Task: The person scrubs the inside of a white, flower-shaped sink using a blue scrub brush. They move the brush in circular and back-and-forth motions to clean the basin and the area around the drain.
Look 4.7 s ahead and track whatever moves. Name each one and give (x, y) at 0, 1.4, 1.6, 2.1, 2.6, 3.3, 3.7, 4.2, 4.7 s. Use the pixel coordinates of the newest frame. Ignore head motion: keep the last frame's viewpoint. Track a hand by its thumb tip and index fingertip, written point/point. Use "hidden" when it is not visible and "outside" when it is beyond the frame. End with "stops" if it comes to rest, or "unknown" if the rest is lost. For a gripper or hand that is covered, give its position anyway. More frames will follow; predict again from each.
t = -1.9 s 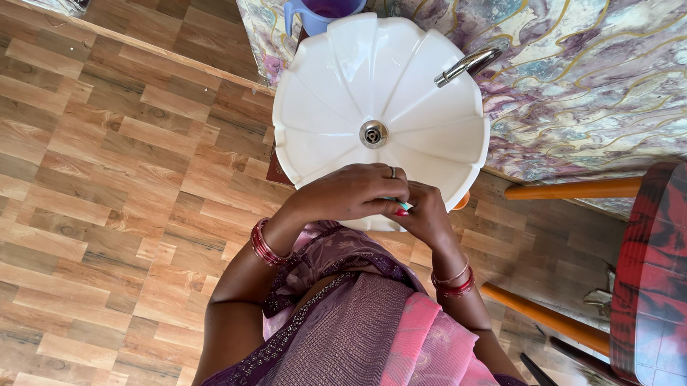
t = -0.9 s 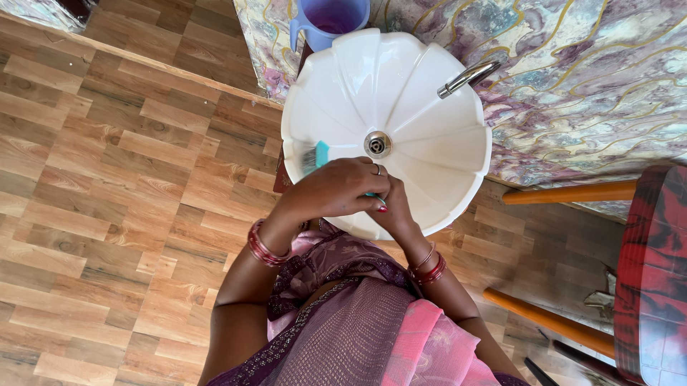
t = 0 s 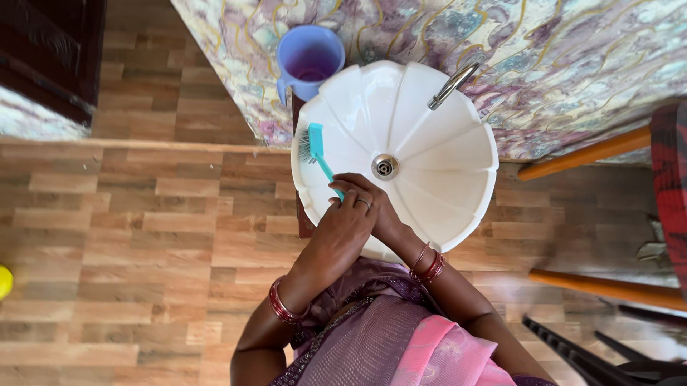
turquoise scrub brush: (325, 166) (347, 134) (343, 126) (356, 120) (388, 125) (376, 157) (426, 152) (467, 182) (475, 188)
left hand: (356, 227)/(362, 209) (342, 187)/(338, 172) (338, 183)/(336, 169) (349, 175)/(346, 167) (363, 172)/(364, 163) (372, 204)/(369, 192) (414, 204)/(411, 190) (466, 224)/(460, 213) (478, 198)/(469, 190)
right hand: (340, 205)/(336, 187) (335, 168)/(334, 158) (333, 165)/(330, 153) (346, 160)/(342, 142) (367, 161)/(369, 143) (371, 189)/(366, 173) (414, 184)/(414, 164) (453, 212)/(456, 191) (462, 196)/(468, 178)

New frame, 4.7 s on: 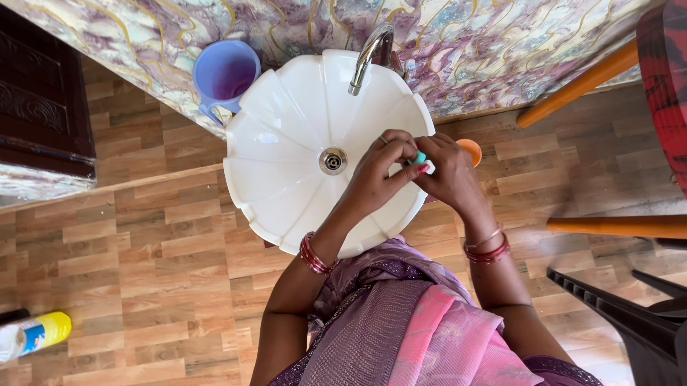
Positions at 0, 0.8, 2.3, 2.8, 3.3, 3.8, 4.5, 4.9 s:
turquoise scrub brush: (419, 159) (374, 172) (343, 197) (348, 217) (356, 229) (341, 234) (335, 199) (325, 204)
left hand: (418, 170)/(408, 163) (406, 184)/(394, 179) (361, 232)/(354, 224) (360, 265)/(354, 255) (366, 277)/(357, 264) (362, 281)/(354, 267) (357, 253)/(350, 245) (346, 254)/(342, 248)
right hand: (412, 170)/(414, 149) (393, 188)/(393, 170) (356, 224)/(362, 206) (363, 251)/(355, 234) (369, 261)/(363, 243) (362, 262)/(351, 246) (350, 236)/(335, 220) (342, 238)/(329, 224)

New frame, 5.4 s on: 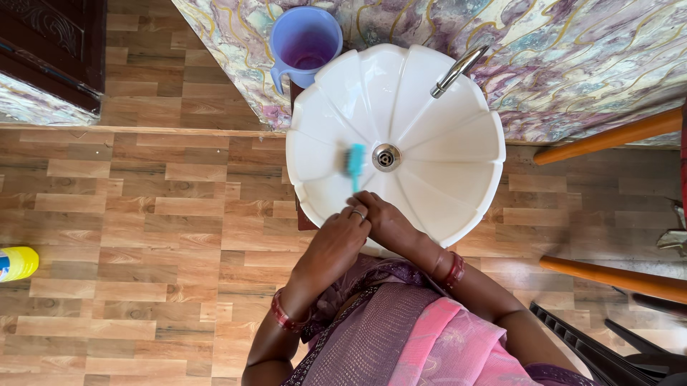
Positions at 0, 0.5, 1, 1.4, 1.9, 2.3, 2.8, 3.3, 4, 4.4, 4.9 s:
turquoise scrub brush: (355, 182) (367, 175) (370, 168) (354, 143) (378, 127) (398, 105) (414, 107) (436, 115) (424, 161) (458, 180) (469, 182)
left hand: (360, 237)/(363, 230) (358, 232)/(361, 222) (358, 216)/(361, 209) (351, 203)/(354, 194) (373, 183)/(370, 169) (386, 169)/(384, 158) (398, 179)/(397, 162) (410, 194)/(415, 163) (422, 217)/(419, 202) (450, 238)/(451, 222) (490, 217)/(482, 203)
right hand: (358, 221)/(348, 200) (362, 211)/(355, 194) (363, 203)/(354, 184) (355, 189)/(344, 172) (373, 167)/(366, 151) (388, 152)/(382, 135) (402, 155)/(398, 137) (421, 158)/(422, 140) (423, 186)/(415, 176) (454, 207)/(446, 196) (468, 202)/(470, 186)

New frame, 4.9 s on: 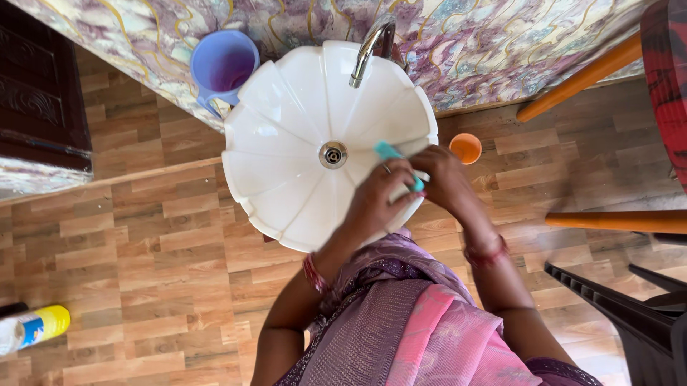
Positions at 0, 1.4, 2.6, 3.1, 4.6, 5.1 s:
turquoise scrub brush: (399, 165) (366, 196) (328, 197) (312, 197) (324, 183) (328, 184)
left hand: (421, 197)/(409, 185) (379, 204)/(374, 194) (345, 227)/(344, 215) (340, 226)/(333, 215) (338, 246)/(336, 232) (351, 238)/(342, 229)
right hand: (411, 185)/(408, 168) (380, 201)/(377, 186) (337, 217)/(328, 200) (329, 214)/(321, 198) (334, 217)/(330, 207) (337, 212)/(331, 204)

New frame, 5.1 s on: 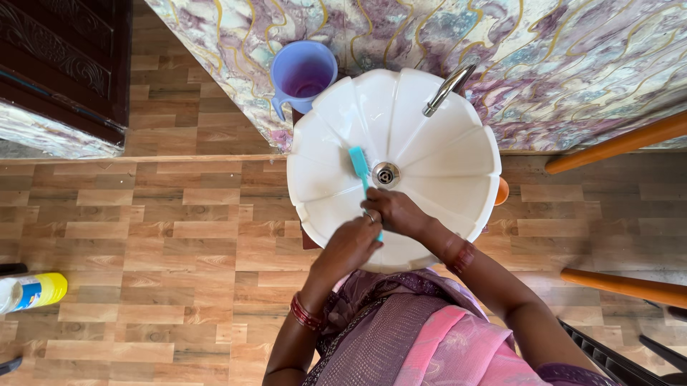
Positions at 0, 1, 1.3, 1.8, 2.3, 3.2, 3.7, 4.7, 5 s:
turquoise scrub brush: (366, 187) (378, 159) (399, 139) (426, 141) (437, 146) (466, 178) (497, 175) (492, 174) (448, 174)
left hand: (380, 242)/(373, 232) (384, 212)/(380, 197) (397, 197)/(393, 181) (411, 212)/(412, 185) (421, 222)/(426, 193) (475, 214)/(468, 202) (506, 186)/(494, 178) (517, 178)/(500, 176) (491, 176)/(479, 173)
right hand: (367, 216)/(364, 207) (380, 189)/(369, 174) (400, 172)/(393, 158) (419, 170)/(418, 157) (430, 176)/(429, 162) (472, 197)/(464, 185) (486, 185)/(486, 166) (484, 181)/(486, 167) (462, 180)/(459, 164)

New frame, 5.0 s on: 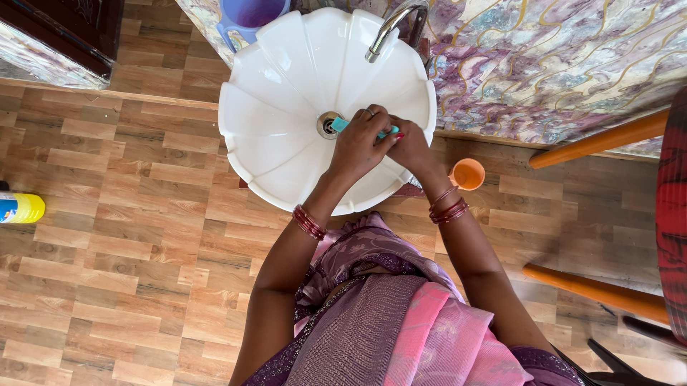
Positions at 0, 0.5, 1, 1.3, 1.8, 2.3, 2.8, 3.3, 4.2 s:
turquoise scrub brush: (360, 129) (357, 135) (349, 136) (371, 186) (356, 179) (351, 172) (325, 162) (313, 163) (264, 147)
left hand: (397, 135)/(384, 129) (384, 152)/(374, 146) (374, 159)/(363, 154) (374, 196)/(361, 187) (354, 187)/(348, 178) (349, 181)/(346, 172) (346, 180)/(340, 171) (350, 182)/(347, 162) (314, 192)/(315, 178)
right hand: (378, 139)/(378, 123) (369, 153)/(368, 135) (360, 157)/(357, 137) (369, 190)/(373, 173) (353, 183)/(358, 165) (345, 176)/(342, 156) (335, 173)/(333, 154) (326, 175)/(326, 161) (289, 169)/(283, 162)

